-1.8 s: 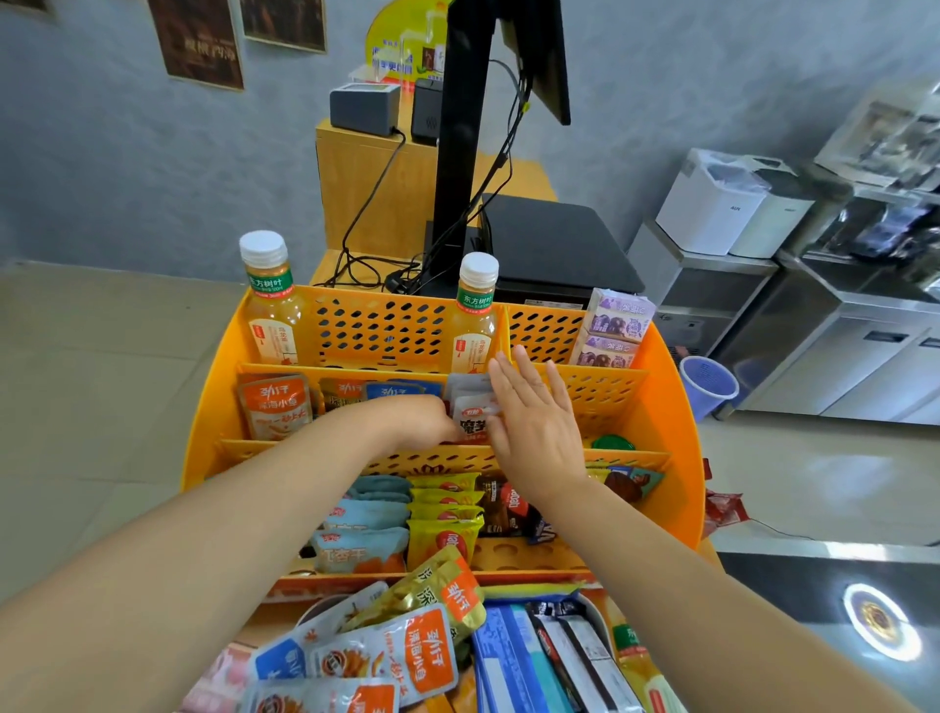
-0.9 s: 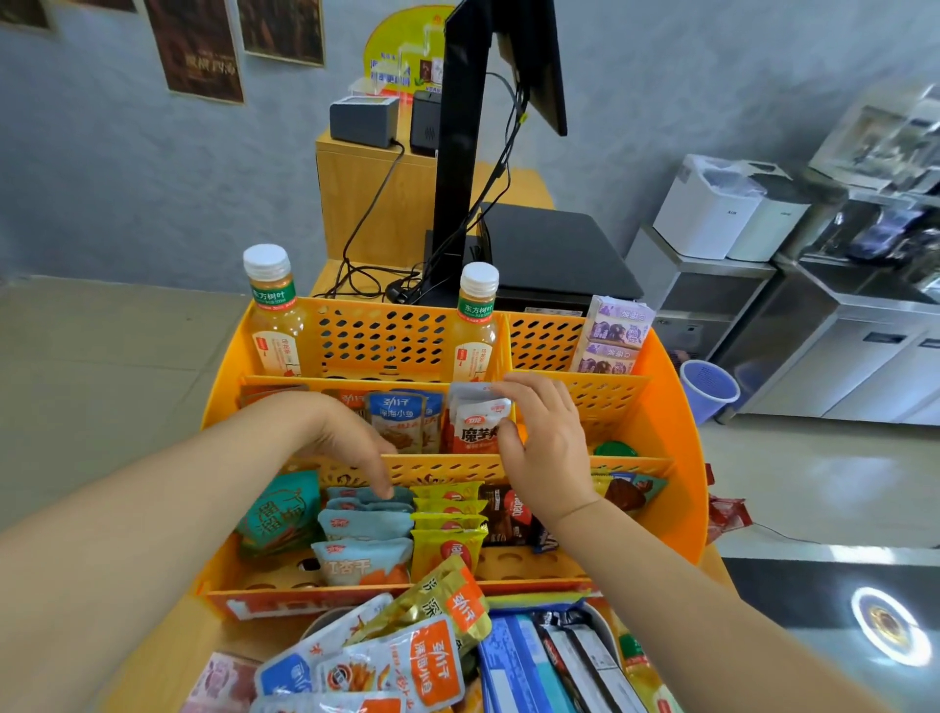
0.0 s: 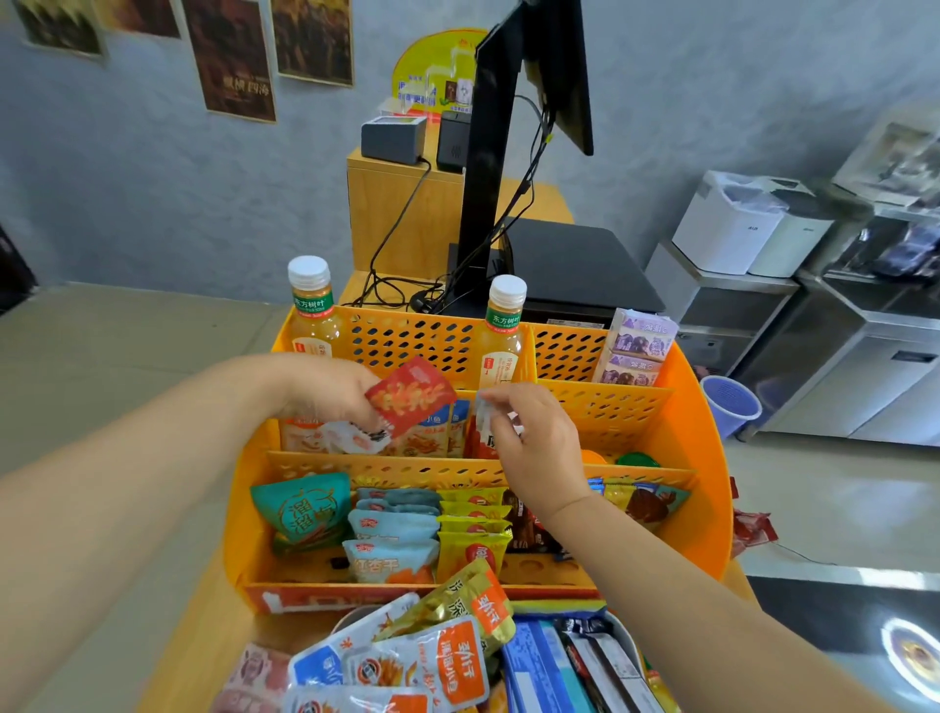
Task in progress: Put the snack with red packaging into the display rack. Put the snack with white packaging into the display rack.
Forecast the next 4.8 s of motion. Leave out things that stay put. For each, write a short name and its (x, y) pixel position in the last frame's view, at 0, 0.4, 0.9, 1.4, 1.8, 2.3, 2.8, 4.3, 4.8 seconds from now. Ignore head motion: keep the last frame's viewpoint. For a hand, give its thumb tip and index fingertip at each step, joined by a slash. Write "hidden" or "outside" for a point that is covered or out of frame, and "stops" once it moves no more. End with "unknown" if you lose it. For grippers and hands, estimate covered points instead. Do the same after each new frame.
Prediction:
red and white konjac snack packet: (394, 404) (468, 404) (505, 417) (507, 440) stops
stack of white and orange snack packets: (404, 676) (404, 676) (404, 676) (404, 676) (404, 676) (404, 676) outside (415, 646) (416, 527)
gold fish snack packet: (458, 603) (458, 603) (458, 603) (458, 603) (458, 603) (417, 620) (429, 608) (442, 636) (442, 636)
left hand: (380, 431)/(385, 433) (449, 424)/(454, 412) (496, 380)/(503, 384) (502, 434)/(481, 423) (442, 465)/(434, 451) outside/(351, 661) outside/(355, 681) (390, 685)/(384, 625) (413, 575)/(404, 555)
right hand: (496, 405)/(483, 391) (495, 382)/(501, 382) (536, 407)/(545, 386) (532, 421)/(528, 410) (528, 436)/(525, 410) (440, 639)/(435, 608) (440, 676)/(435, 605) (419, 683)/(417, 630) (423, 548)/(438, 491)

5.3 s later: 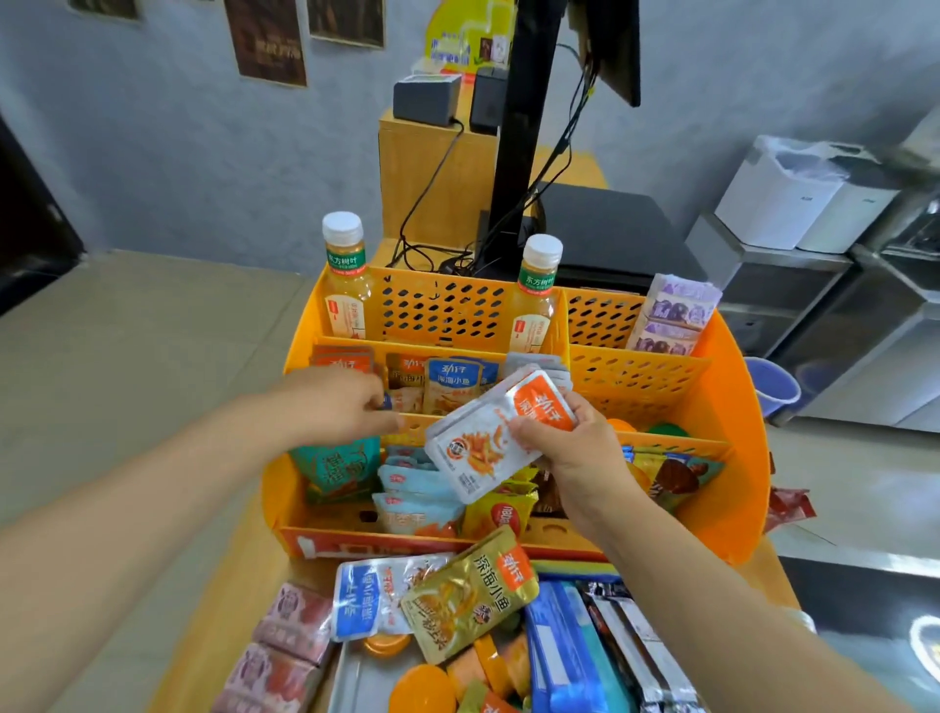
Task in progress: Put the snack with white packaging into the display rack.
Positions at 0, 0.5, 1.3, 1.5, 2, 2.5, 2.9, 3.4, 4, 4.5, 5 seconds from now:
stack of white and orange snack packets: (496, 434) (513, 452) (429, 371) (398, 371) (372, 374) (358, 391) (357, 388) (359, 389) (361, 389) (350, 385) (340, 382)
blue and white fish snack packet: hidden hidden hidden hidden hidden hidden hidden (386, 402) (393, 377) (431, 371) (462, 385)
left hand: (406, 419)/(375, 417) (385, 463)/(358, 438) (352, 419)/(339, 403) (333, 402)/(326, 398) (326, 338)/(330, 334) (338, 358)/(342, 346) (337, 354)/(339, 340) (332, 352)/(352, 319) (341, 359)/(351, 330) (416, 354)/(411, 337) (440, 374)/(435, 380)
right hand: (505, 421)/(525, 393) (521, 435)/(543, 407) (424, 361)/(446, 341) (389, 358)/(407, 337) (348, 376)/(359, 346) (357, 389)/(384, 378) (332, 401)/(354, 373) (407, 386)/(403, 390) (402, 370)/(411, 366) (460, 346)/(460, 350) (471, 378)/(466, 377)

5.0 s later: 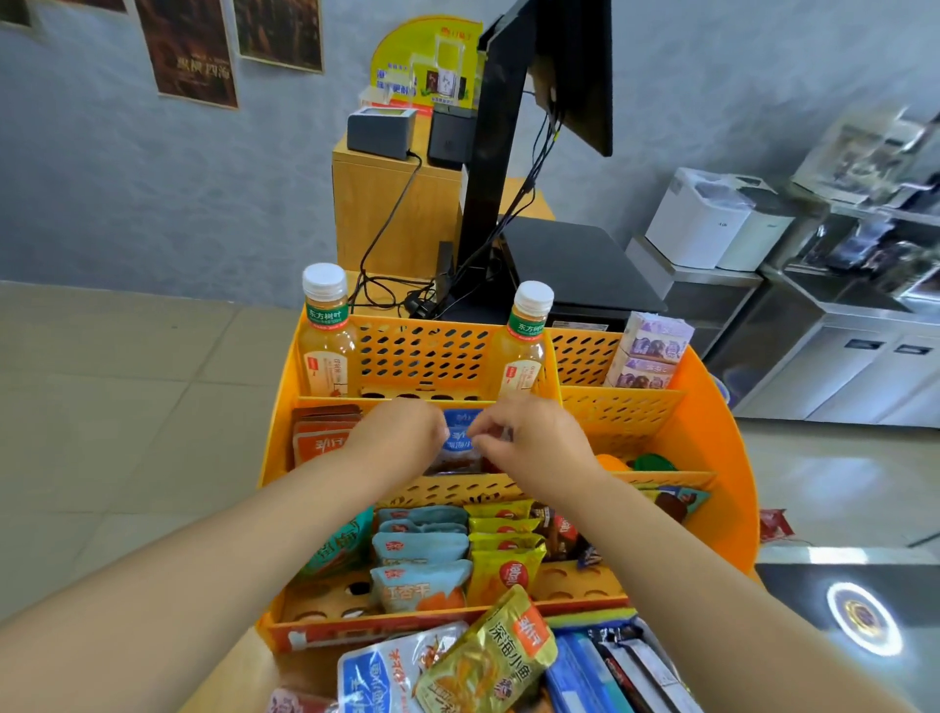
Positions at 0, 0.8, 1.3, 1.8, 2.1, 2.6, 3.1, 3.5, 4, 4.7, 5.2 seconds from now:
gold fish snack packet: (486, 657) (486, 657) (486, 657) (486, 657) (503, 674) (507, 641) (604, 599) (530, 640) (432, 388) (409, 448) (401, 453)
gold fish snack packet: hidden hidden hidden outside outside outside outside (474, 657) (415, 392) (401, 440) (402, 417)
left hand: (433, 427)/(425, 431) (432, 453)/(427, 461) (451, 459)/(445, 472) (451, 515)/(454, 514) (493, 670)/(474, 633) (520, 658)/(506, 628) outside (453, 584)/(442, 596) (416, 384)/(417, 357) (379, 418)/(400, 406) (375, 400)/(390, 403)
right hand: (473, 434)/(468, 433) (494, 443)/(493, 427) (487, 433)/(490, 417) (521, 508)/(516, 504) (527, 625)/(548, 611) (523, 658)/(533, 610) (607, 576)/(601, 564) (528, 598)/(506, 590) (440, 370)/(443, 356) (433, 444)/(440, 418) (445, 442)/(440, 434)

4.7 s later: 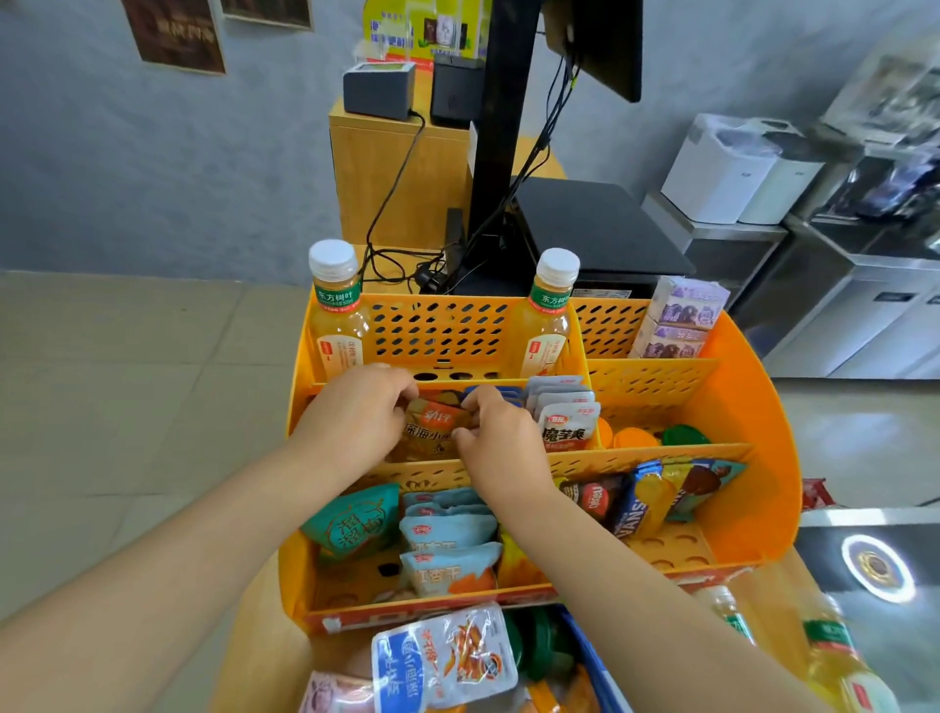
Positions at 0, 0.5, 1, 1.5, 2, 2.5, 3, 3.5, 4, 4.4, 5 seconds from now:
gold fish snack packet: (423, 422) (423, 398) (425, 398) (426, 400) (426, 398) hidden hidden hidden hidden hidden hidden
blue and white fish snack packet: (444, 659) (444, 659) (444, 659) (444, 659) (444, 659) (444, 659) (425, 693) (446, 675) (575, 621) (617, 653) (611, 626)
left hand: (399, 401)/(420, 388) (394, 383)/(410, 386) (403, 410)/(400, 413) (405, 397)/(401, 402) (405, 397)/(402, 400) (417, 410)/(407, 401) (388, 613)/(380, 621) outside outside outside outside
right hand: (457, 425)/(462, 398) (469, 423)/(463, 414) (475, 423)/(463, 424) (485, 430)/(464, 428) (468, 431)/(469, 439) (479, 422)/(473, 444) (460, 657)/(440, 650) (452, 697)/(465, 632) (564, 579)/(581, 581) (599, 605)/(614, 605) (590, 569)/(601, 551)

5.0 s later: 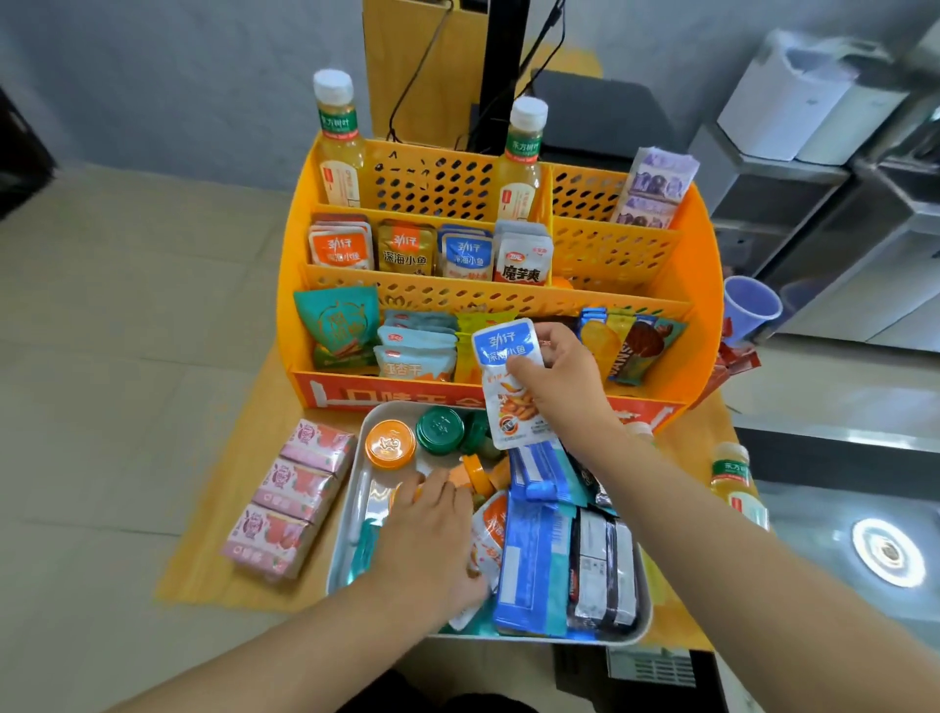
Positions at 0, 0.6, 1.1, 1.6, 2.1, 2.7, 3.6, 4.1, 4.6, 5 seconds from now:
blue and white fish snack packet: (514, 384) (510, 332) (465, 226) (457, 256) (460, 258) (462, 252) (465, 242) (447, 246) (451, 247) (462, 258)
white and orange fish snack packet: (486, 547) (409, 387) (343, 251) (362, 264) (381, 279) (405, 288) hidden hidden hidden (331, 257)
gold fish snack packet: hidden (386, 445) (358, 319) (367, 324) (381, 336) (372, 322) (320, 183) (406, 241) (409, 250) (401, 247)
left hand: (499, 564)/(470, 495) (419, 418)/(423, 393) (344, 234)/(364, 246) (350, 238)/(361, 234) (367, 252)/(374, 251) (385, 257)/(392, 256) (302, 137)/(309, 131) (402, 222)/(403, 219) (395, 248)/(387, 231) (450, 352)/(439, 329)
right hand: (511, 353)/(520, 336) (529, 281)/(527, 298) (493, 193)/(492, 184) (469, 239)/(476, 244) (479, 244)/(480, 244) (412, 233)/(420, 242) (389, 227)/(369, 228) (468, 234)/(448, 227) (477, 243)/(456, 233) (503, 299)/(481, 289)

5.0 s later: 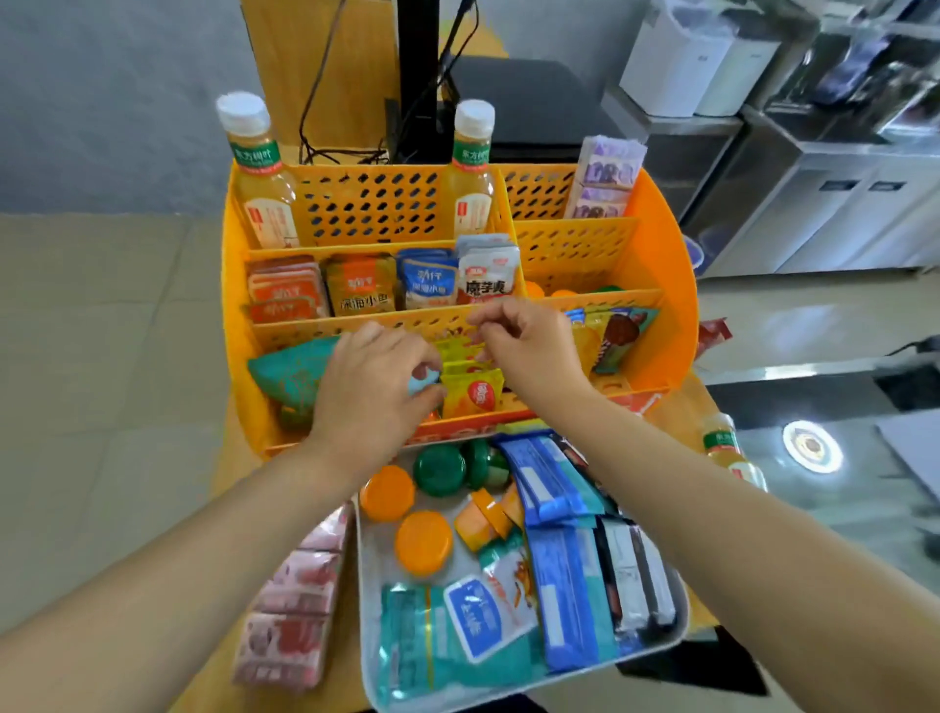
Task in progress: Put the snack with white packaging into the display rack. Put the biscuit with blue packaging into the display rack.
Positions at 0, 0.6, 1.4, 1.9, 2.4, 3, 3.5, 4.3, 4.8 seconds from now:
blue and white fish snack packet: (492, 604) (498, 600) (436, 240) (435, 285) stops
blue wafer biscuit packs: (549, 478) (549, 478) (549, 478) (549, 478) (549, 478) (532, 416) (515, 412) (641, 342) (643, 346)
left hand: (443, 393)/(428, 372) (488, 623)/(462, 573) (409, 218)/(431, 204) (407, 271)/(412, 274) (494, 396)/(515, 376) (529, 410)/(535, 395) (522, 401)/(509, 381) (624, 355)/(611, 338) (601, 370)/(592, 381)
right hand: (489, 325)/(467, 322) (527, 397)/(507, 399) (460, 244)/(444, 229) (537, 269)/(518, 258) (554, 375)/(549, 380) (596, 400)/(582, 404) (526, 397)/(525, 400) (678, 321)/(671, 303) (679, 315)/(666, 314)

